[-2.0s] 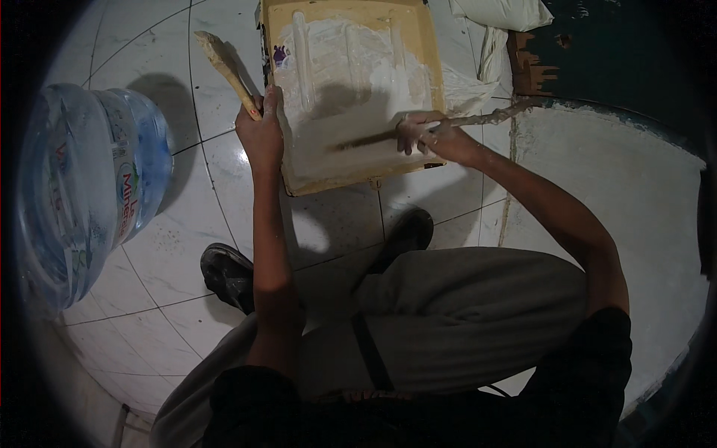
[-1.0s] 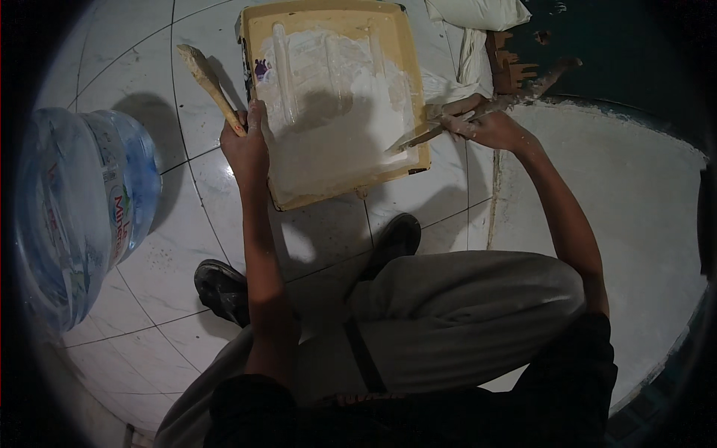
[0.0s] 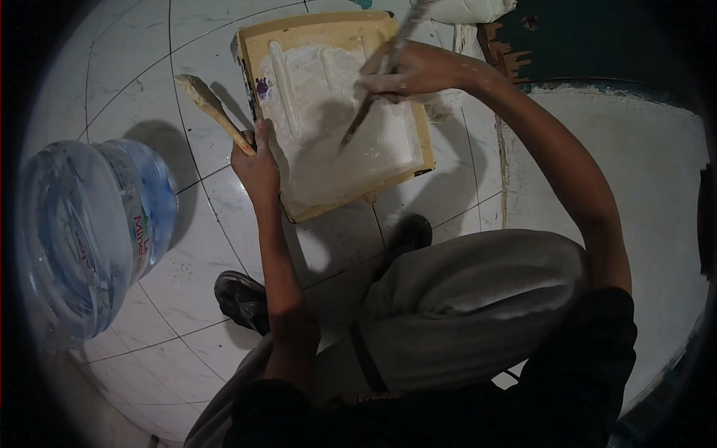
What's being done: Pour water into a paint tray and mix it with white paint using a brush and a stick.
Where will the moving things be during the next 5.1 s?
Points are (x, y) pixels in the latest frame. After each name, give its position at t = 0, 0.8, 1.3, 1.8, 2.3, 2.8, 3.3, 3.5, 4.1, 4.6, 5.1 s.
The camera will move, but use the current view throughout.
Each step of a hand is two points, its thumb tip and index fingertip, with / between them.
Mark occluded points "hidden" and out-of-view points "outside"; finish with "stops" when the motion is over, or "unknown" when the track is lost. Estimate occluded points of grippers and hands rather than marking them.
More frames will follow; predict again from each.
wooden-handled paintbrush: (217, 114) (213, 112) (219, 107) (222, 108) (227, 105) (221, 107) (222, 108) (221, 108) (222, 106) (220, 108) (211, 98)
crooked wooden stirring stick: (388, 63) (409, 197) (432, 210) (427, 212) (431, 201) (421, 187) (421, 209) (427, 209) (429, 202) (435, 205) (450, 204)
left hand: (260, 120)/(258, 145) (243, 124)/(250, 140) (244, 123)/(252, 138) (249, 122)/(258, 142) (254, 122)/(260, 142) (252, 121)/(258, 142) (251, 122)/(257, 144) (252, 121)/(258, 143) (249, 120)/(258, 138) (251, 122)/(257, 138) (251, 112)/(253, 139)
right hand: (368, 87)/(390, 94) (419, 191)/(410, 187) (405, 188)/(398, 193) (394, 186)/(390, 195) (401, 176)/(390, 175) (389, 178)/(384, 174) (383, 191)/(377, 187) (386, 194)/(380, 188) (386, 183)/(382, 184) (387, 188)/(378, 187) (427, 181)/(421, 183)

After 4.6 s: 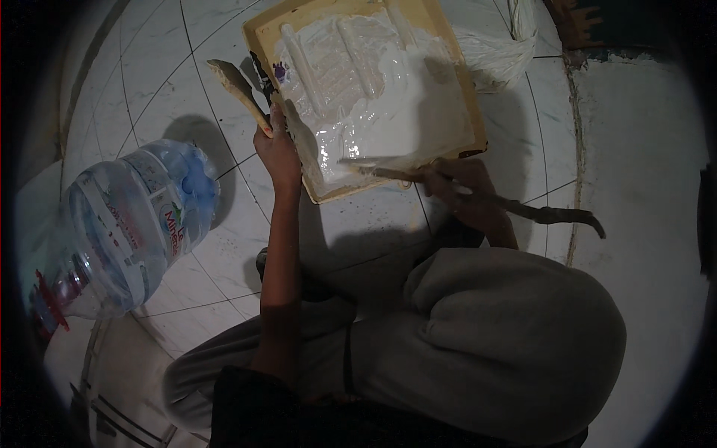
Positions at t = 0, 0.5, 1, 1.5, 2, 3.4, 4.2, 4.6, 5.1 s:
yellow paint tray: (364, 84) (366, 82) (362, 78) (366, 83) (379, 78) (374, 79) (363, 83) stops
wooden-handled paintbrush: (245, 97) (227, 94) (221, 105) (241, 102) (252, 96) (248, 99) (227, 103) (238, 107) (236, 100)
crooked wooden stirring stick: (482, 197) (504, 196) (539, 183) (514, 180) (510, 185) (496, 188) (562, 134) (522, 145) (506, 174)
left hand: (279, 106)/(290, 120) (272, 100)/(278, 125) (269, 106)/(274, 133) (277, 110)/(290, 123) (280, 108)/(293, 115) (276, 111)/(286, 130) stops
right hand: (425, 174)/(417, 172) (478, 166)/(472, 168) (497, 158)/(487, 159) (468, 154)/(458, 155) (457, 161)/(451, 162) (449, 164)/(443, 167) (506, 123)/(502, 131) (466, 138)/(463, 133) (449, 159)/(443, 154)

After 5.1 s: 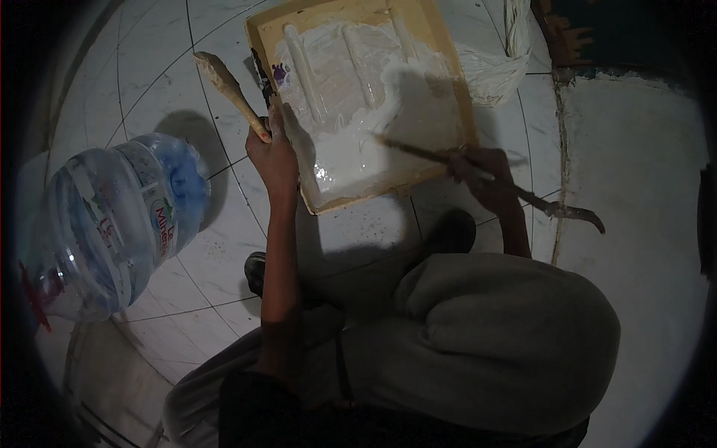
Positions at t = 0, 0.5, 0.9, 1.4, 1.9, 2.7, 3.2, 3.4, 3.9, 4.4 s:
crooked wooden stirring stick: (496, 181) (469, 192) (467, 195) (512, 168) (481, 167) (513, 199) (510, 148) (556, 141) (505, 193) (489, 178)
right hand: (443, 167)/(436, 162) (430, 173)/(421, 171) (432, 172)/(421, 169) (465, 154)/(457, 154) (426, 152)/(417, 145) (479, 170)/(472, 169) (466, 143)/(460, 142) (495, 126)/(489, 124) (468, 164)/(464, 166) (444, 163)/(436, 168)

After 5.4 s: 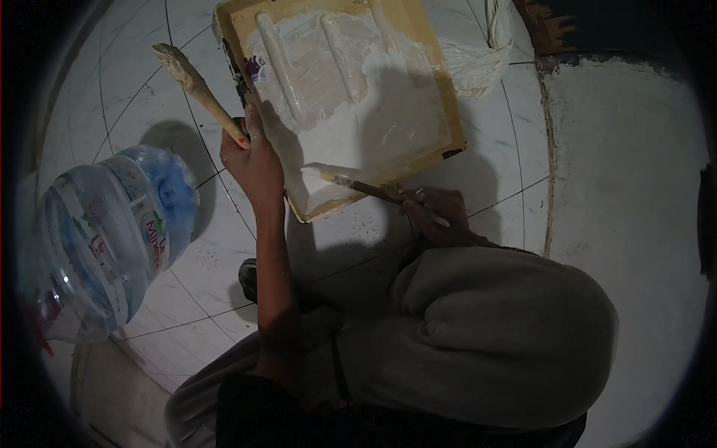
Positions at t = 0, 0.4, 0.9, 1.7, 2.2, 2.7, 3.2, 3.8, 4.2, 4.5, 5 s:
wooden-handled paintbrush: (202, 95) (185, 88) (181, 86) (196, 95) (210, 106) (214, 103) (215, 104) (228, 114) stops
crooked wooden stirring stick: (423, 208) (477, 205) (504, 189) (545, 167) (530, 185) (530, 193) (534, 202) (542, 198) (536, 185) (497, 185) (471, 174)
left hand: (254, 106)/(260, 132) (238, 102)/(247, 125) (235, 99)/(246, 123) (234, 109)/(247, 127) (251, 114)/(259, 136) (254, 113)/(262, 135) (258, 113)/(266, 133) (270, 121)/(281, 139) stops
right hand: (417, 197)/(412, 193) (438, 179)/(433, 180) (460, 164)/(451, 164) (492, 133)/(486, 133) (477, 161)/(472, 161) (479, 156)/(469, 157) (487, 152)/(482, 164) (488, 151)/(480, 156) (490, 151)/(480, 154) (452, 164)/(448, 168) (429, 157)/(424, 153)

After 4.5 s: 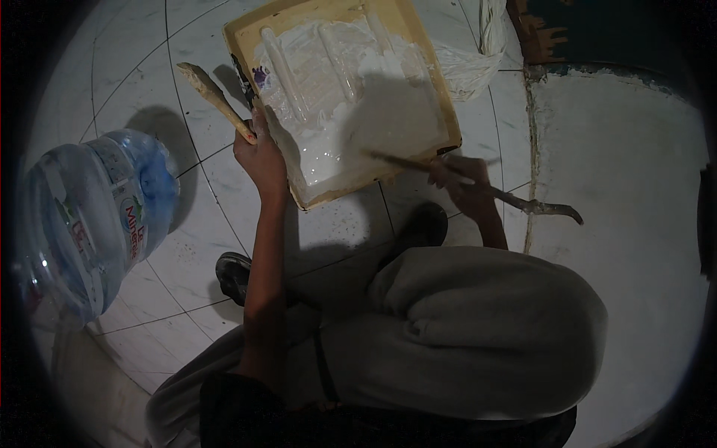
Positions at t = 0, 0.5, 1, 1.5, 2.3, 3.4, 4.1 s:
wooden-handled paintbrush: (218, 101) (220, 98) (219, 98) (225, 95) (223, 94) (208, 106) (201, 120)
crooked wooden stirring stick: (482, 187) (456, 175) (530, 145) (482, 151) (476, 170) (540, 157) (539, 175)
left hand: (259, 108)/(270, 125) (259, 108)/(269, 127) (259, 108)/(269, 125) (261, 107)/(270, 125) (260, 107)/(270, 124) (258, 109)/(262, 132) (248, 118)/(259, 131)
right hand: (438, 164)/(434, 168) (416, 156)/(411, 152) (483, 138)/(478, 134) (428, 148)/(425, 136) (419, 156)/(413, 154) (494, 133)/(492, 128) (512, 141)/(510, 130)

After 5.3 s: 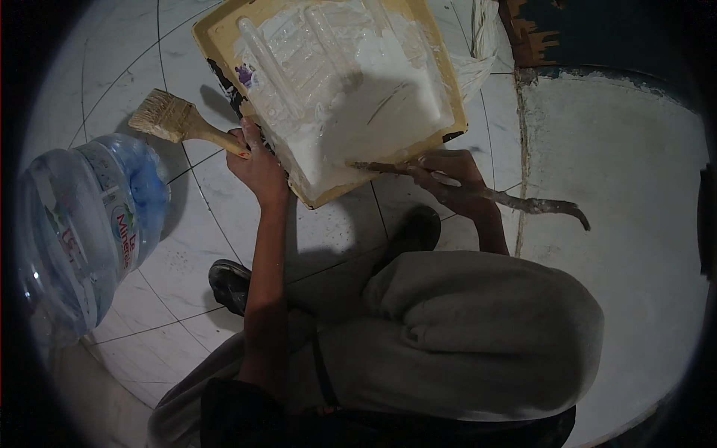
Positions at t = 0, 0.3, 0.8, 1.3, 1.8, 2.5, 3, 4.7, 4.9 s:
wooden-handled paintbrush: (195, 127) (199, 113) (207, 120) (201, 111) (206, 106) stops
crooked wooden stirring stick: (476, 190) (466, 186) (481, 189) (491, 151) (478, 180) (490, 167) (485, 173) (520, 159) (512, 144)
right hand: (431, 163)/(425, 162) (414, 165)/(415, 163) (424, 157)/(421, 157) (431, 137)/(427, 138) (432, 150)/(427, 152) (444, 138)/(436, 139) (431, 145)/(431, 146) (471, 140)/(471, 147) (468, 128)/(465, 135)

